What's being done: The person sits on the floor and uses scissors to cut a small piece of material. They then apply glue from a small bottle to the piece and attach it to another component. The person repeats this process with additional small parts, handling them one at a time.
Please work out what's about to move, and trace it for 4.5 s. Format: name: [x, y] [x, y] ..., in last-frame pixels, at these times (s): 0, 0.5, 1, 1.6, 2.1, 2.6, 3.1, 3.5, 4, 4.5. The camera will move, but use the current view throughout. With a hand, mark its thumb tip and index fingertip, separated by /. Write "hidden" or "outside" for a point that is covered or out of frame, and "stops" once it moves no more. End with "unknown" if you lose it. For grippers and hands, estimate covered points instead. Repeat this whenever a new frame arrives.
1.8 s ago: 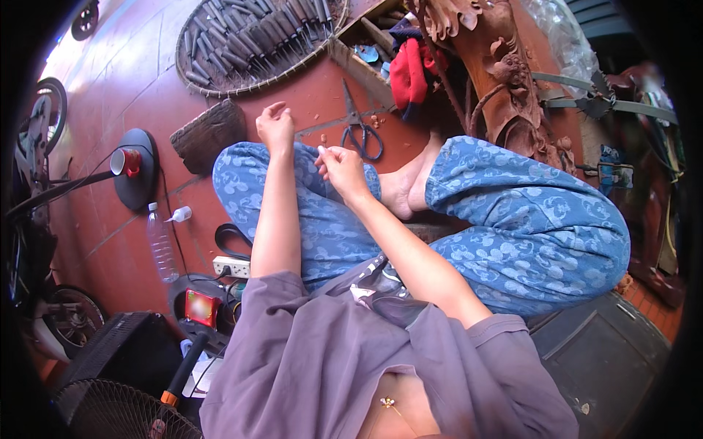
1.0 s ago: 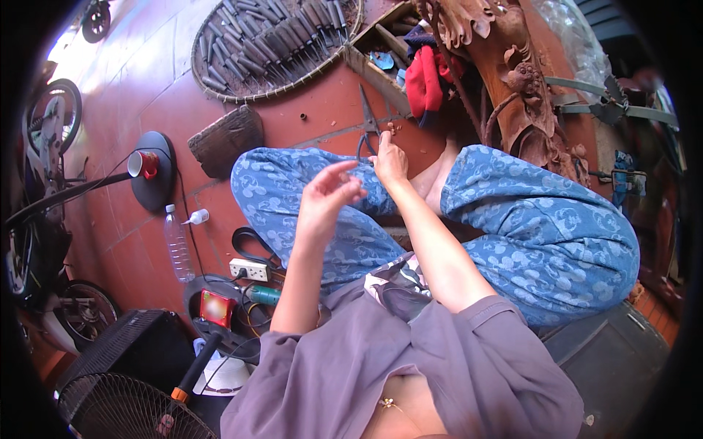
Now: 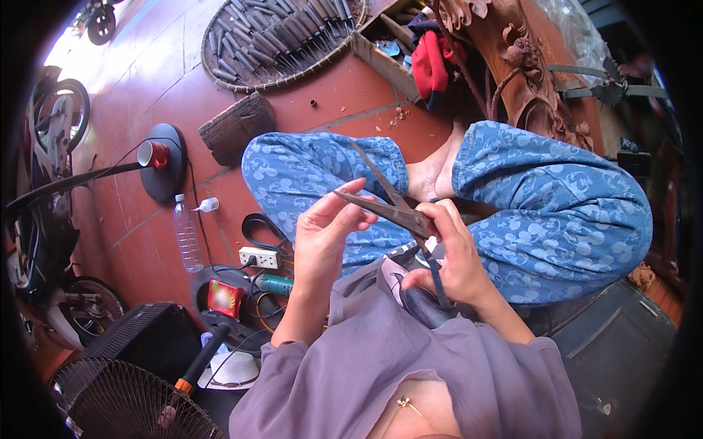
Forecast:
large scissors with blue handles: [417, 223] [419, 209] [409, 217] [410, 217] [414, 212] [410, 211] [410, 215] [411, 224] [408, 220] [407, 220]
left hand: [356, 205]/[359, 180] [365, 205]/[361, 178] [367, 206]/[360, 183] [369, 206]/[361, 179] [377, 215]/[374, 189] [385, 215]/[376, 189] [383, 219]/[381, 197] [385, 223]/[385, 207] [386, 228]/[384, 207] [381, 224]/[384, 209]
right hand: [397, 291]/[419, 210] [400, 267]/[424, 200] [397, 275]/[421, 205] [397, 271]/[422, 205] [396, 271]/[425, 198] [393, 270]/[420, 195] [395, 257]/[417, 204] stops

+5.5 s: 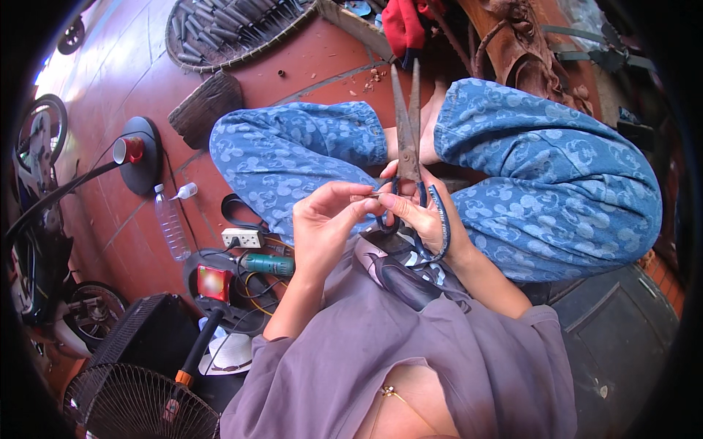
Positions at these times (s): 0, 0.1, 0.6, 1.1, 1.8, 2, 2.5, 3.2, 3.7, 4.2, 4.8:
large scissors with blue handles: [409, 160] [414, 158] [409, 159] [376, 193] [378, 202] [382, 205] [383, 209] [398, 180] [375, 188] stops
thin metal sanding mandrel: [373, 194] [377, 205] [372, 200] hidden hidden hidden [347, 190] [329, 185] hidden hidden hidden
left hand: [375, 204]/[370, 185] [373, 214]/[368, 193] [369, 209]/[366, 202] [341, 195]/[339, 177] [350, 201]/[354, 187] [349, 199]/[352, 179] [341, 189]/[345, 176] [336, 191]/[333, 163] [344, 192]/[341, 167] [348, 193]/[351, 173] [353, 191]/[358, 177]
right hand: [385, 198]/[386, 178] [392, 198]/[388, 175] [386, 202]/[383, 180] [368, 248]/[391, 172] [373, 237]/[390, 186] [372, 235]/[384, 199] [368, 236]/[380, 207] [373, 226]/[398, 167] [364, 244]/[391, 168] [365, 238]/[391, 176] [366, 245]/[395, 173]

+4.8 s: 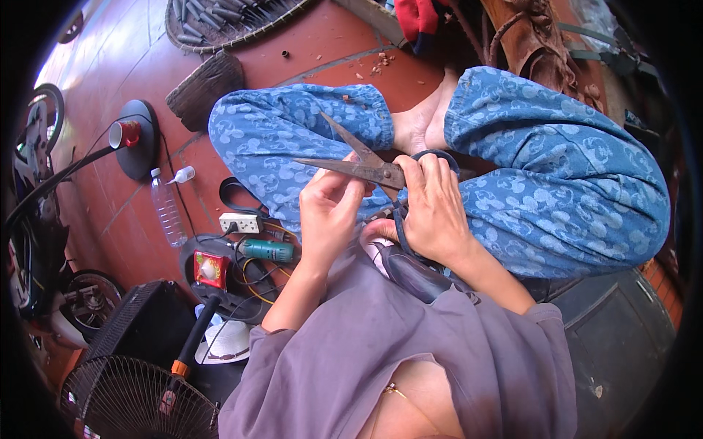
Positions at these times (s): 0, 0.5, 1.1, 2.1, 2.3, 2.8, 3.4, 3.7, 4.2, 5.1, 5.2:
large scissors with blue handles: [387, 175] [382, 173] [385, 133] [414, 83] [418, 99] [427, 94] [432, 213] [428, 234] [406, 219] [407, 211] [407, 211]
small brown sandpaper roll: [286, 54] [286, 54] hidden [344, 137] [363, 163] [371, 157] [331, 144] [309, 148] [358, 172] [386, 179] [386, 179]
left hand: [359, 176]/[364, 163] [370, 186]/[373, 169] [294, 57]/[289, 58] [351, 148]/[331, 122] [368, 180]/[353, 151] [363, 167]/[366, 147] [334, 168]/[312, 138] [314, 175]/[303, 134] [358, 192]/[357, 157] [383, 193]/[388, 173] [382, 193]/[388, 172]
right hand: [371, 233]/[404, 159] [372, 216]/[396, 173] [360, 156]/[388, 133] [359, 137]/[375, 96] [371, 161]/[383, 116] [384, 154]/[394, 108] [482, 276]/[421, 226] [473, 291]/[424, 248] [434, 284]/[397, 225] [434, 268]/[407, 232] [430, 262]/[407, 232]

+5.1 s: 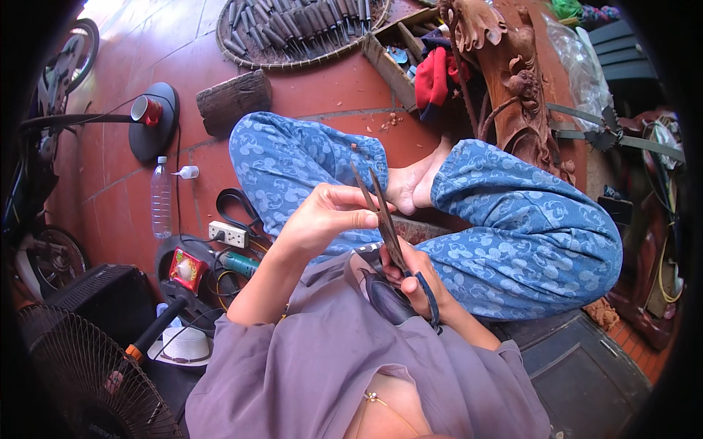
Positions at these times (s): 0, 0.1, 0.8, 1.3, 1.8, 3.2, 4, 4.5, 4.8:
large scissors with blue handles: [393, 244] [393, 244] [392, 248] [390, 245] [392, 245] [392, 248] [388, 249] [410, 263] [408, 272]
small brown sandpaper roll: [381, 215] [381, 215] [372, 200] [373, 211] [376, 209] [380, 217] [374, 219] [326, 186] [322, 186]
left hand: [379, 223]/[384, 210] [378, 224]/[385, 209] [367, 201]/[377, 178] [371, 212]/[383, 192] [375, 213]/[389, 190] [376, 218]/[386, 211] [372, 223]/[387, 205] [319, 202]/[320, 170] [308, 185]/[324, 180]
right hand: [412, 286]/[388, 265] [409, 282]/[388, 265] [429, 302]/[372, 243] [418, 295]/[384, 260] [398, 276]/[387, 260] [421, 294]/[382, 257] [412, 298]/[373, 245] [452, 314]/[389, 261] [464, 309]/[389, 277]

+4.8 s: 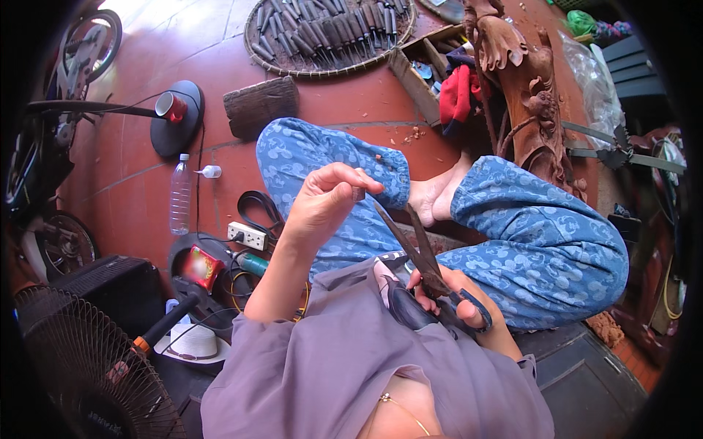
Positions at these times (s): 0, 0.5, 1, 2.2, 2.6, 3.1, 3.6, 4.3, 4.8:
large scissors with blue handles: [432, 278] [415, 259] [414, 255] [406, 260] [407, 258] [426, 253] [405, 168] stops
small brown sandpaper roll: [357, 193] [374, 199] [401, 228] [395, 242] [397, 243] [387, 216] [362, 188] [349, 198] [367, 196]
left hand: [345, 191]/[358, 187] [369, 203]/[370, 186] [397, 233]/[399, 224] [395, 247]/[399, 234] [396, 253]/[401, 237] [387, 228]/[399, 207] [360, 192]/[361, 179] [352, 199]/[354, 186] [356, 194]/[361, 185]
right hand: [484, 312]/[411, 284] [454, 311]/[401, 271] [438, 304]/[406, 270] [425, 298]/[399, 269] [436, 308]/[396, 265] [449, 301]/[404, 249] [376, 179]/[391, 167] [397, 180]/[406, 171] [362, 219]/[365, 200]

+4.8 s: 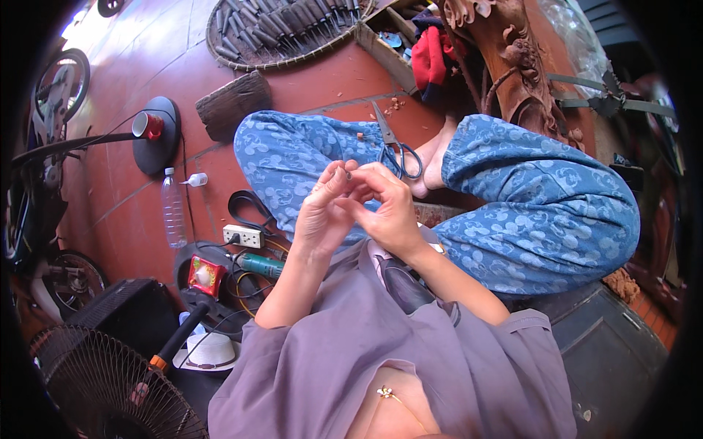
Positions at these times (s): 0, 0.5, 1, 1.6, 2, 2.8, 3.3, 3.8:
small brown sandpaper roll: [347, 176] [361, 181] [376, 187] [380, 179] [386, 182] [382, 184] stops
thin metal sanding mandrel: hidden [335, 179] hidden hidden hidden [372, 177] stops
left hand: [335, 175]/[339, 165] [324, 173]/[332, 158] [371, 197]/[370, 180] [370, 186]/[375, 171] [377, 190]/[376, 177] [374, 194]/[371, 184] [374, 193]/[373, 190] [373, 191]/[372, 190]
right hand: [347, 200]/[346, 180] [368, 187]/[372, 176] [386, 191]/[385, 177] [402, 170]/[389, 163] [399, 177]/[389, 174] [395, 182]/[388, 175] [391, 187]/[385, 181] [392, 194]/[392, 184]

